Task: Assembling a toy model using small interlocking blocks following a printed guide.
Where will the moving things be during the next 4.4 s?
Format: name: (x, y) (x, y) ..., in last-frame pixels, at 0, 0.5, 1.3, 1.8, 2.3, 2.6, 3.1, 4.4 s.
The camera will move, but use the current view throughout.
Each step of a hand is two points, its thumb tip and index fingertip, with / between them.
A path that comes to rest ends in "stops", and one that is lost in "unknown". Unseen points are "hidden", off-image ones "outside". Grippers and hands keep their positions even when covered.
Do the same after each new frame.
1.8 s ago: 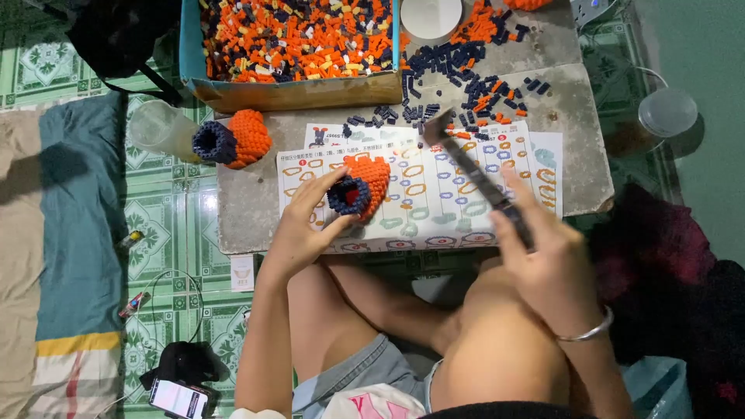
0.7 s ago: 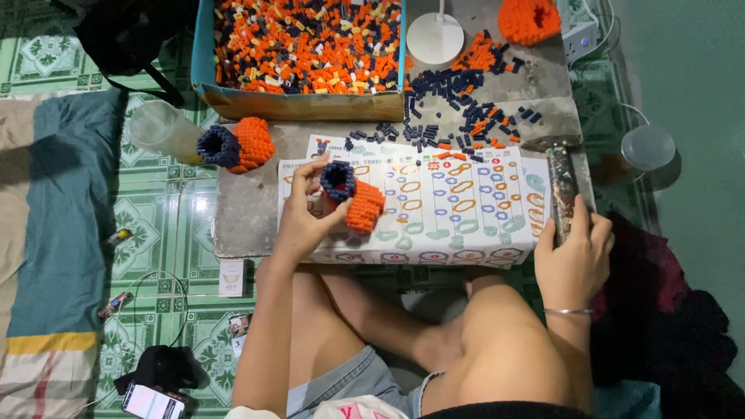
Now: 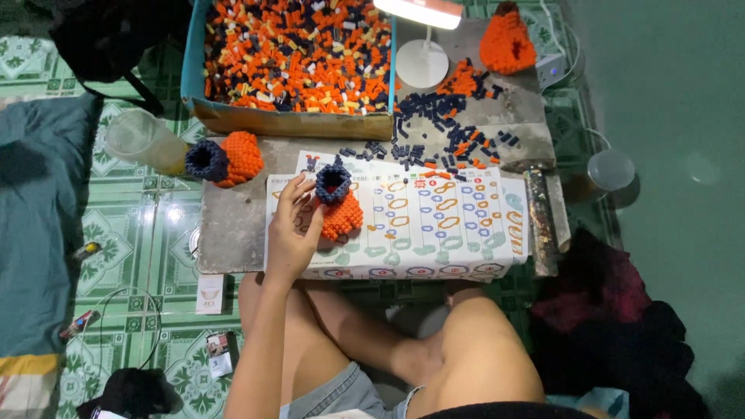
orange block model with navy rim: (338, 204) (339, 209) (320, 197) stops
left hand: (322, 210)/(303, 175) (357, 247)/(312, 179) (334, 236)/(325, 207) (449, 182)/(474, 164) (447, 159)/(460, 142) (432, 152)/(447, 132) (428, 153)/(437, 143) (429, 177)/(434, 173)

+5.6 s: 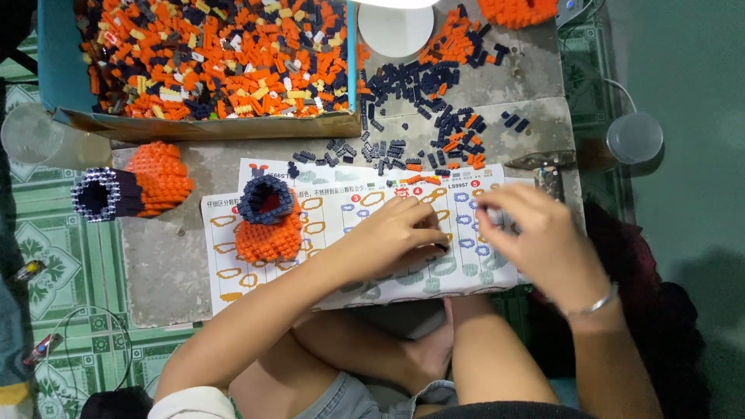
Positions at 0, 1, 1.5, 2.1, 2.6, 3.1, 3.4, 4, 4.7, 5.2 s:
small navy block: hidden (478, 239) (479, 242) (458, 245) (458, 245) (452, 243) stops
right hand: (482, 216)/(478, 208) (483, 256)/(480, 237) (482, 255)/(477, 233) (462, 250)/(457, 237) (461, 252)/(459, 237) (456, 248)/(454, 235) (457, 249)/(454, 235) (457, 249)/(454, 236) (460, 245)/(457, 242) (503, 190)/(491, 174)

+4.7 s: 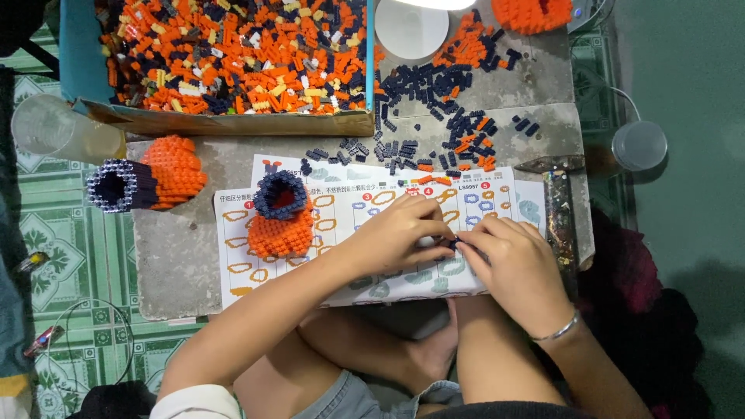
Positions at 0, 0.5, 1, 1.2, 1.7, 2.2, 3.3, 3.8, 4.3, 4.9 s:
small navy block: hidden hidden hidden hidden (478, 243) (476, 246) (478, 251) (471, 238) (458, 243) (458, 244)
right hand: (466, 243)/(463, 240) (511, 189)/(500, 173) (505, 154)/(489, 147) (505, 159)/(494, 150) (516, 213)/(511, 187) (476, 260)/(484, 240) (482, 266)/(477, 246) (474, 246)/(472, 232) (467, 246)/(464, 242) (469, 247)/(467, 247)

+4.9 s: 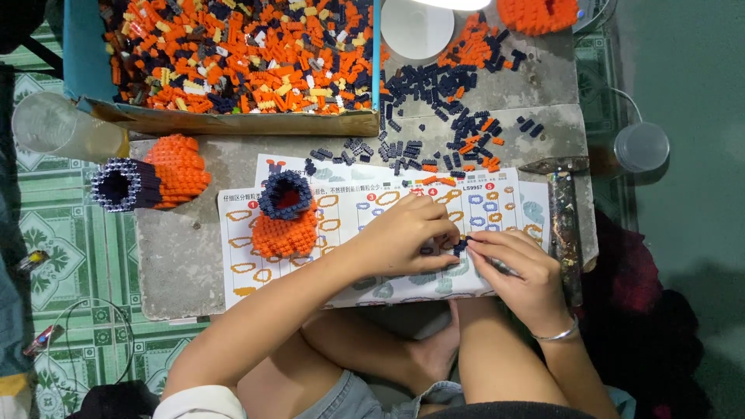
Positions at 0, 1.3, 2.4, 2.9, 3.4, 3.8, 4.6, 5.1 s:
small navy block: (526, 125) (526, 125) (526, 125) (526, 125) (526, 125) (526, 125) (485, 199) (461, 242)
left hand: (454, 261)/(451, 237) (455, 259)/(455, 239) (442, 257)/(445, 226) (448, 257)/(455, 244) (448, 255)/(453, 243) (449, 253)/(454, 242) (444, 247)/(452, 236) (447, 246)/(449, 238)
right hand: (474, 246)/(472, 247) (477, 251)/(470, 238) (462, 259)/(465, 254) (512, 200)/(515, 179) (507, 176)/(507, 171) (548, 138)/(549, 125) (526, 147)/(522, 137) (477, 248)/(469, 243)

